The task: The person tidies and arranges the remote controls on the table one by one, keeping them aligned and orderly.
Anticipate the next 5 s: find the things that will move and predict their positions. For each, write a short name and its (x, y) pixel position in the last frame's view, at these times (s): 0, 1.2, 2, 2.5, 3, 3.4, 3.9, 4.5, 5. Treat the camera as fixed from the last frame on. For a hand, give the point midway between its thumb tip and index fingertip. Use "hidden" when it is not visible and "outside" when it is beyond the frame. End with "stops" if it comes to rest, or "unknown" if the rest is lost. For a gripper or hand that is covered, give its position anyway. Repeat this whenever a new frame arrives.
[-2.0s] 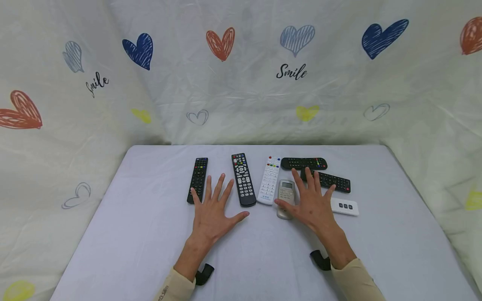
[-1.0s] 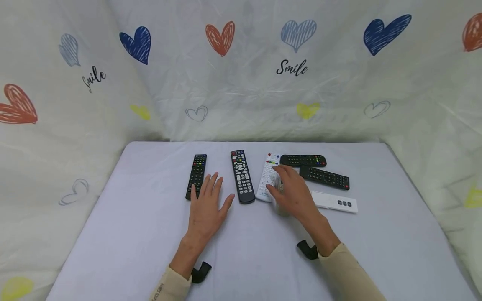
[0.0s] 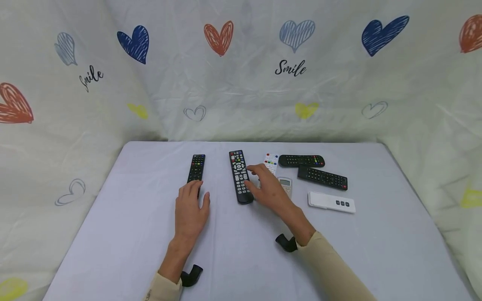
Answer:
left hand: (211, 189) (201, 193) (200, 194) (199, 193) (198, 193) (199, 193) (200, 194) stops
right hand: (251, 175) (236, 171) (225, 172) (222, 171) (219, 171) (214, 170) (213, 171) (212, 168) (212, 166)

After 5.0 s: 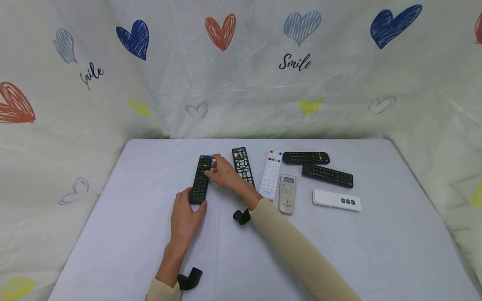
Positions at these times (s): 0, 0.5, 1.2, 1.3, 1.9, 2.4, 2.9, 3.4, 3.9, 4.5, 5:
slim black remote with dark buttons: (201, 179) (202, 180) (202, 181) (202, 181) (200, 183) (196, 185) (190, 189) (188, 191) (185, 193) (180, 195) (175, 196)
left hand: (204, 196) (205, 197) (206, 198) (206, 198) (203, 200) (199, 204) (194, 208) (192, 210) (189, 213) (185, 214) (179, 215)
right hand: (214, 163) (216, 162) (215, 163) (215, 163) (212, 165) (208, 169) (203, 172) (200, 174) (197, 176) (192, 177) (188, 179)

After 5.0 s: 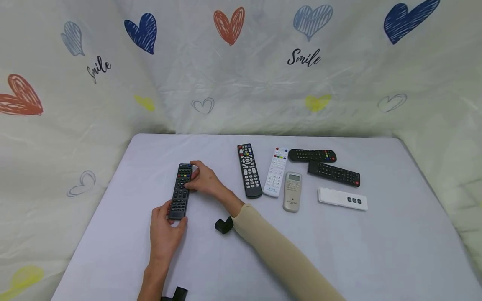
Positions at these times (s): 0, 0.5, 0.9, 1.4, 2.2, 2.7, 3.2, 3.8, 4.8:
left hand: (184, 210) (177, 212) (174, 213) (173, 214) (192, 201) (212, 200) (223, 202) (232, 202) (241, 198)
right hand: (193, 174) (188, 175) (186, 176) (187, 176) (208, 162) (223, 157) (238, 156) (250, 154) (254, 156)

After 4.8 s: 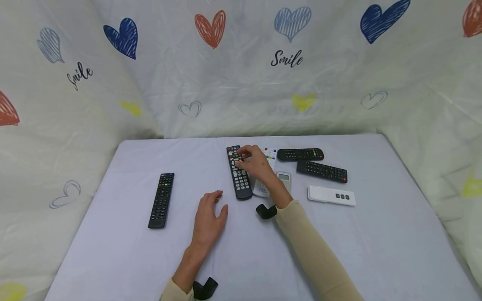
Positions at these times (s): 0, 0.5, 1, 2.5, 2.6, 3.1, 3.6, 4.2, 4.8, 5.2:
large black remote with white buttons: (240, 172) (239, 172) (234, 174) (229, 177) (229, 177) (227, 176) (224, 179) (221, 181) (217, 182) (214, 184)
left hand: (231, 200) (235, 195) (236, 193) (233, 196) (233, 196) (230, 197) (228, 199) (225, 202) (221, 204) (218, 205)
right hand: (243, 157) (245, 156) (245, 158) (241, 157) (240, 156) (239, 157) (236, 158) (233, 160) (229, 162) (226, 163)

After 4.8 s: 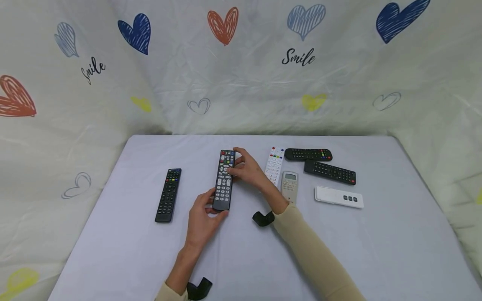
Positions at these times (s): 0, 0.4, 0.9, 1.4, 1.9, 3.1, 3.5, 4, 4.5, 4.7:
large black remote with white buttons: (224, 180) (221, 181) (218, 182) (215, 182) (212, 184) (204, 186) (202, 188) (198, 190) stops
left hand: (227, 201) (224, 202) (221, 203) (219, 204) (215, 205) (207, 208) (204, 209) (200, 212) stops
right hand: (236, 159) (233, 160) (230, 162) (227, 162) (224, 165) (217, 167) (214, 168) (210, 170) stops

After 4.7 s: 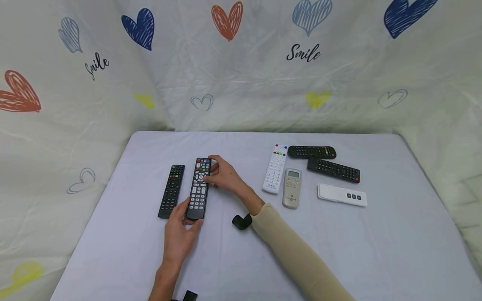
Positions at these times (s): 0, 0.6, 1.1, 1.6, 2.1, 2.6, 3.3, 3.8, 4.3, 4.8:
left hand: (201, 211) (201, 211) (201, 211) (203, 204) (217, 202) (235, 204) (250, 202) (260, 197) (264, 192) (267, 191)
right hand: (211, 168) (212, 169) (214, 169) (223, 165) (236, 160) (250, 156) (272, 153) (285, 153) (290, 153) (289, 153)

